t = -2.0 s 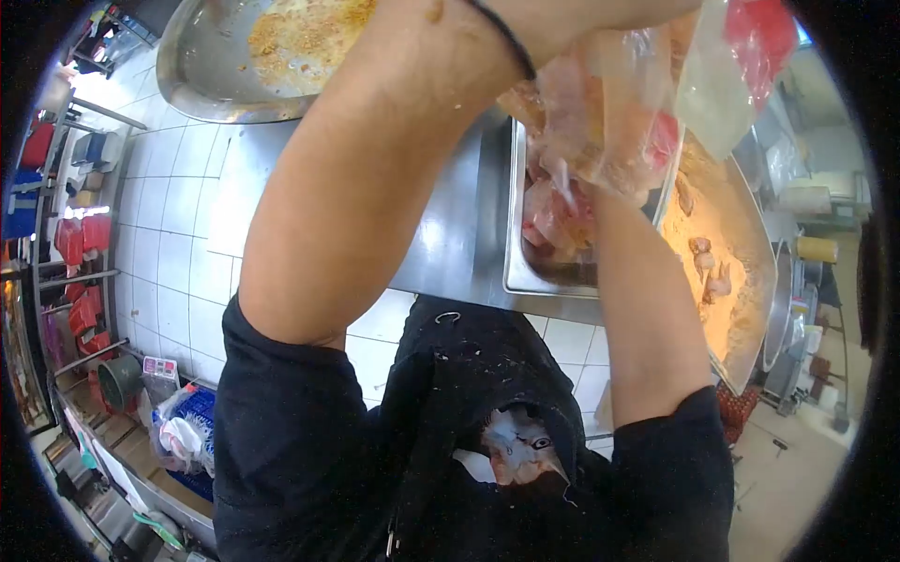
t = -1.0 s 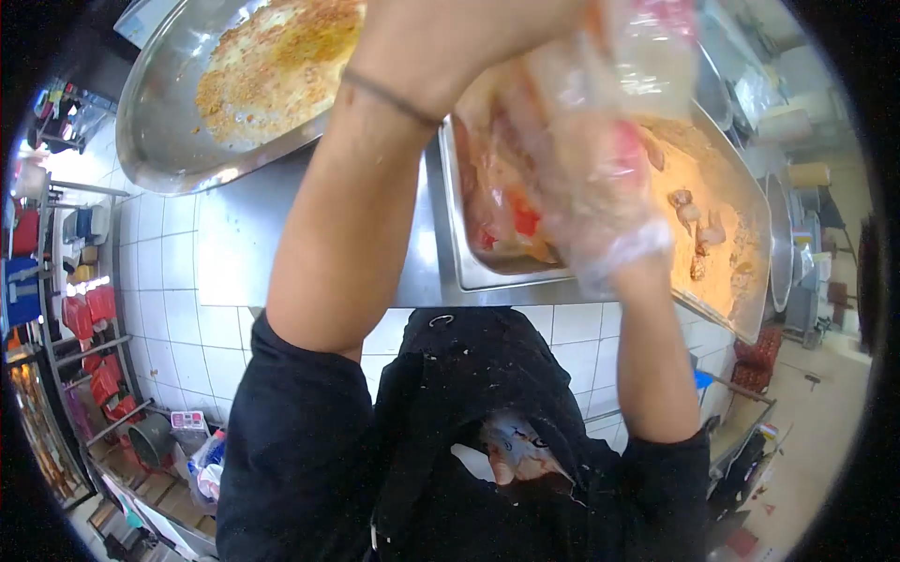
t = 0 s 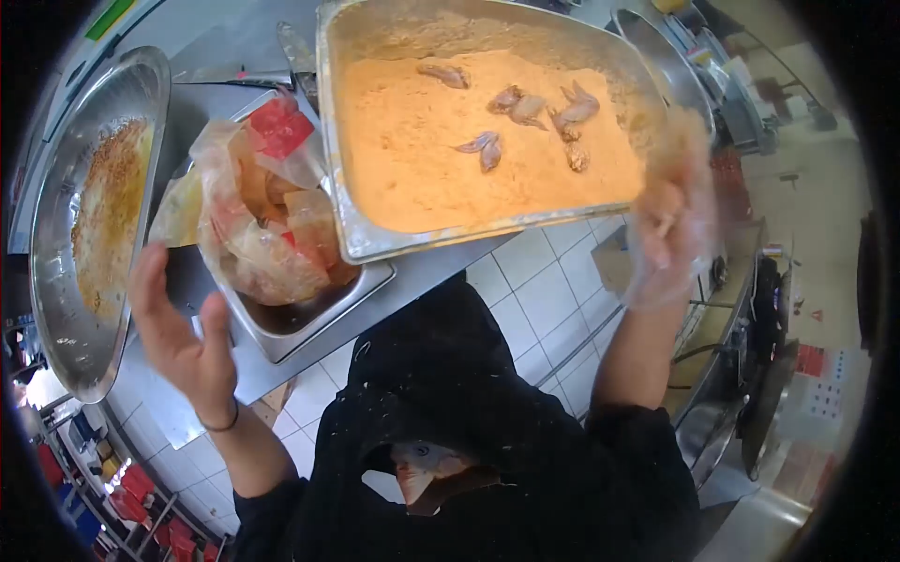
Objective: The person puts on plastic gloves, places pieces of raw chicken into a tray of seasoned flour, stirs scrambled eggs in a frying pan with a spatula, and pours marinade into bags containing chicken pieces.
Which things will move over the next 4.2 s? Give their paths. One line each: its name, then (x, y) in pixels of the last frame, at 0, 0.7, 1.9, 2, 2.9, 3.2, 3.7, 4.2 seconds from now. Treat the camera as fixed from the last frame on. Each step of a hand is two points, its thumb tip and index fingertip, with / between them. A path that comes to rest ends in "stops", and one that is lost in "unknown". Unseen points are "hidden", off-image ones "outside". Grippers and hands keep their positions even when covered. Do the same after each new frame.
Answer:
crumpled clear bag of raw chicken: (260, 211) (260, 211) (247, 190) (231, 214) (280, 179) (280, 179) hidden hidden
raw chicken wing: (664, 214) (706, 138) hidden hidden hidden hidden hidden hidden
left hand: (211, 294)/(151, 253) (348, 355)/(291, 355) (254, 487)/(236, 492) (252, 476)/(232, 480) (449, 340)/(436, 327) (521, 276)/(508, 270) (585, 208)/(571, 210) (661, 166)/(650, 170)
right hand: (703, 164)/(680, 129) (726, 114)/(712, 91) (242, 267)/(234, 229) (240, 271)/(209, 225) (640, 272)/(641, 278) (616, 314)/(614, 315) (710, 196)/(704, 197) (679, 256)/(675, 262)

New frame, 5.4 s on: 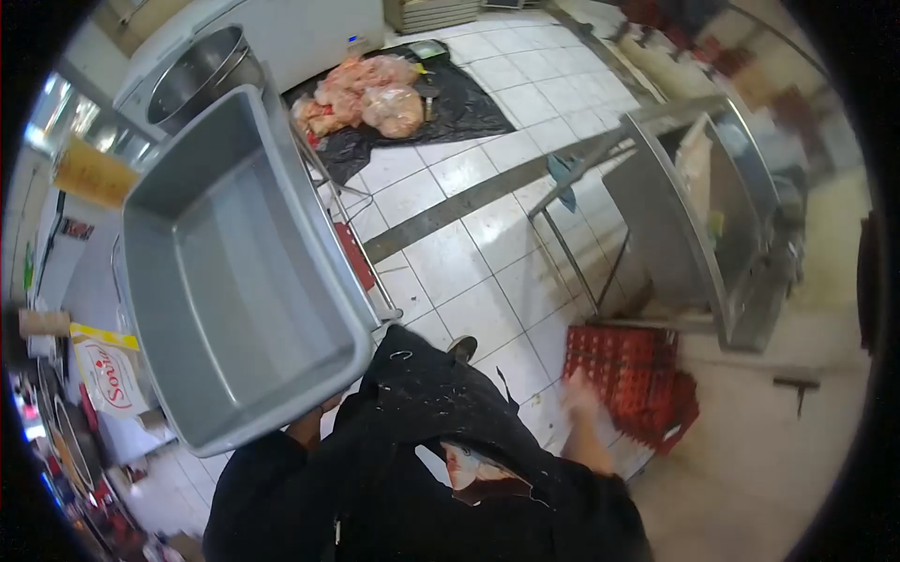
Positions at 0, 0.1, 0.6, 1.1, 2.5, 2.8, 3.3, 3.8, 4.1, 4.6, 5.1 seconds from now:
red-lettered Sagala bag of marinated chicken: (330, 110) (330, 110) (330, 110) (330, 110) (330, 110) (315, 117) (288, 93) (297, 1) outside (411, 60) (551, 300)
left hand: (343, 383)/(337, 377) (363, 384)/(357, 382) (412, 293)/(412, 299) (412, 159)/(412, 164) (308, 107)/(308, 113) (309, 109)/(303, 114) (281, 80)/(280, 83) outside outside (448, 47)/(438, 62) (611, 289)/(615, 309)
right hand: (573, 372)/(565, 387) (616, 223)/(603, 241) (585, 200)/(583, 205) (519, 46)/(521, 52) (406, 39)/(410, 41) (398, 40)/(400, 42) (380, 35)/(390, 38) outside outside (403, 22)/(377, 47) (571, 297)/(571, 320)

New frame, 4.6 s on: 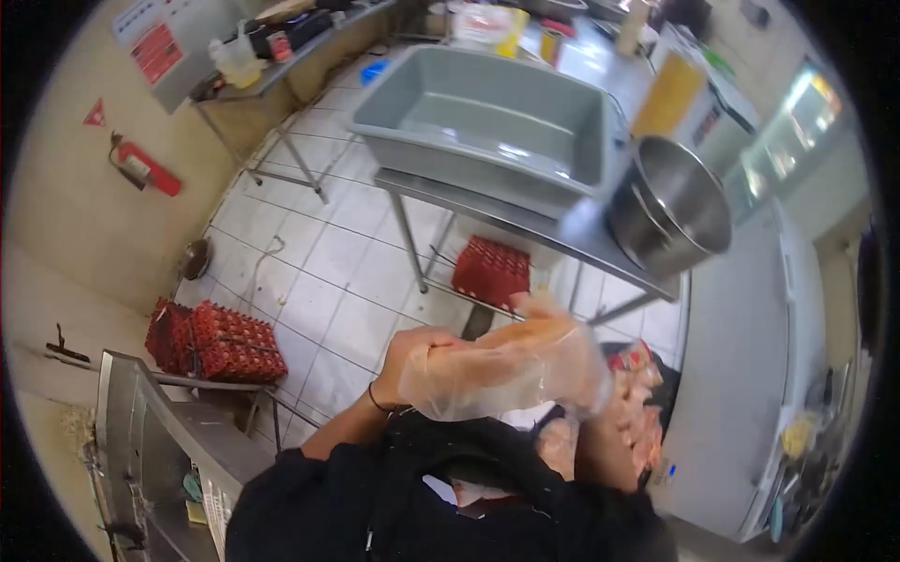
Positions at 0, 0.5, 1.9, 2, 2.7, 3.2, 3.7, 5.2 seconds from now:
red-lettered Sagala bag of marinated chicken: (506, 365) (280, 269) (342, 67) (338, 56) (308, 38) (308, 28) stops
slotted metal spatula: hidden hidden (316, 5) (316, 5) (327, 13) outside outside (278, 0)
left hand: (459, 374)/(454, 348) (226, 265)/(221, 256) (323, 45)/(325, 46) (317, 40)/(319, 41) (277, 26)/(292, 18) (296, 7)/(302, 8) (299, 5)/(303, 6) (305, 5)/(308, 5)
right hand: (535, 360)/(529, 315) (253, 249)/(251, 247) (335, 44)/(337, 48) (332, 28)/(332, 32) (337, 21)/(336, 22) outside outside outside

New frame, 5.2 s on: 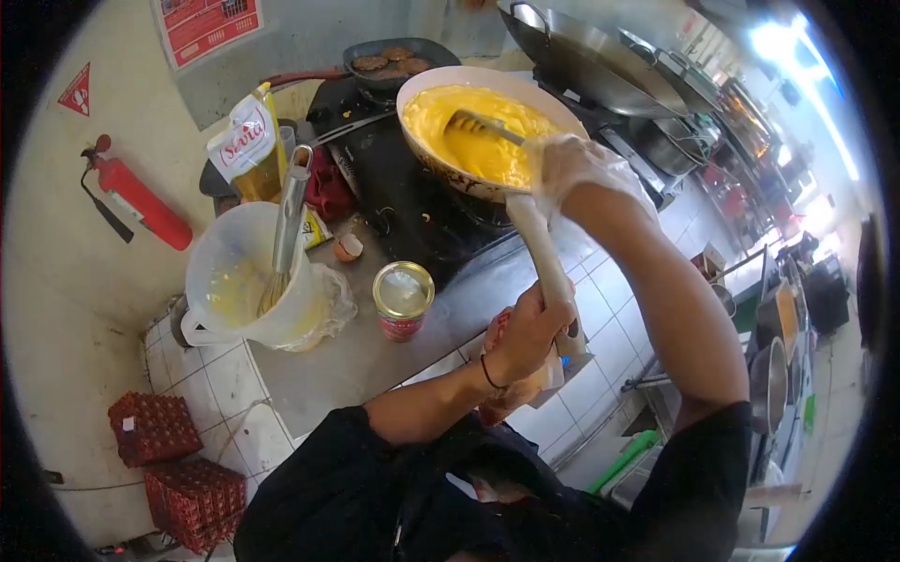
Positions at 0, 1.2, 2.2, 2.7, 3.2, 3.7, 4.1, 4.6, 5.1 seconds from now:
red-lettered Sagala bag of marinated chicken: (513, 377) (508, 356) (508, 357) (506, 358) (506, 352) (506, 369) (500, 354) (504, 360) (476, 385)
slotted metal spatula: (499, 132) (471, 111) (557, 132) (560, 102) (541, 182) (520, 127) (559, 149) (494, 138) (568, 127)
right hand: (559, 173)/(559, 171) (522, 112)/(538, 113) (593, 113)/(599, 106) (641, 125)/(641, 119) (618, 214)/(608, 216) (565, 166)/(551, 146) (659, 182)/(655, 187) (538, 190)/(538, 169) (632, 196)/(637, 179)

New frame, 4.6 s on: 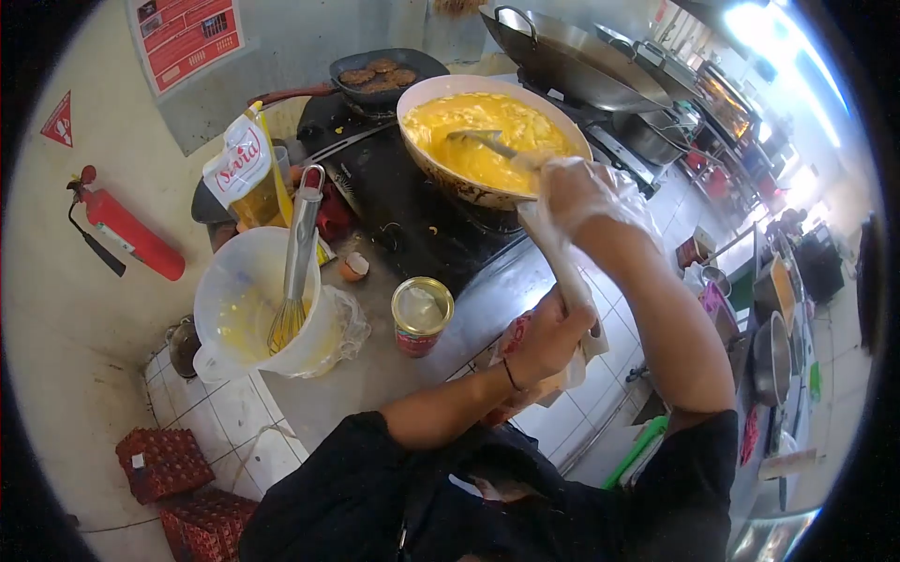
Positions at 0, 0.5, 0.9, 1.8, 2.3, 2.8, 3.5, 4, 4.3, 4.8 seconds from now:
red-lettered Sagala bag of marinated chicken: (532, 365) (508, 393) (539, 373) (611, 394) (682, 332) (748, 254) (726, 204) (738, 199) (759, 200) (777, 213)
slotted metal spatula: (499, 146) (569, 131) (667, 182) (561, 220) (561, 220) hidden hidden hidden hidden hidden
left hand: (591, 309)/(591, 298) (578, 307)/(580, 304) (525, 292)/(568, 292) (600, 350)/(599, 359) (679, 282)/(676, 289) (752, 229)/(747, 234) (724, 200)/(721, 202) (741, 186)/(737, 186) (760, 190)/(758, 187) (779, 200)/(778, 201)
right hand: (551, 196)/(548, 175) (638, 195)/(640, 178) (689, 241)/(678, 253) (690, 385)/(696, 365) (699, 353)/(696, 336) (741, 254)/(742, 250) (731, 202)/(727, 205) (781, 217)/(784, 219) (798, 283)/(799, 285) (783, 303)/(782, 307)

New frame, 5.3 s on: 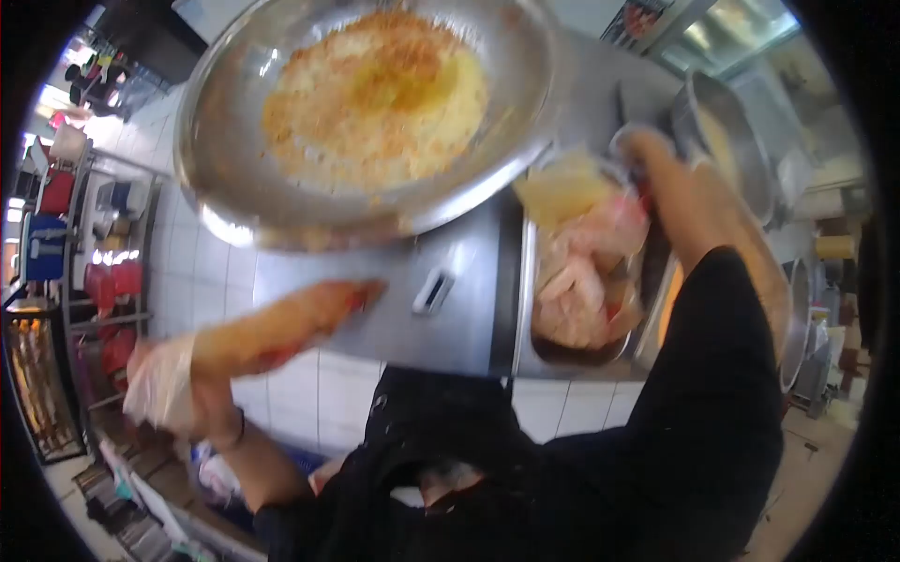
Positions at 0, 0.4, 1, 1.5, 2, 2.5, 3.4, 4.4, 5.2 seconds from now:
red-lettered Sagala bag of marinated chicken: (260, 337) (283, 299) (273, 388) (254, 465) (280, 457) (290, 422) (317, 362) (228, 402) (232, 371)
kitchen knife: hidden hidden (378, 502) (272, 441) (319, 355) (468, 388) hidden hidden hidden
left hand: (159, 373)/(151, 354) (172, 273)/(169, 271) (182, 340)/(172, 305) (215, 455)/(217, 444) (230, 441)/(224, 423) (162, 376)/(167, 343) (148, 349)/(166, 318) (129, 342)/(163, 327) (125, 247)/(155, 265)
right hand: (626, 156)/(626, 157) (679, 170)/(673, 161) (440, 546)/(453, 521) (333, 485)/(340, 456) (349, 399)/(381, 361) (483, 452)/(500, 417) (738, 318)/(741, 301) (277, 383)/(266, 362) (299, 391)/(304, 386)

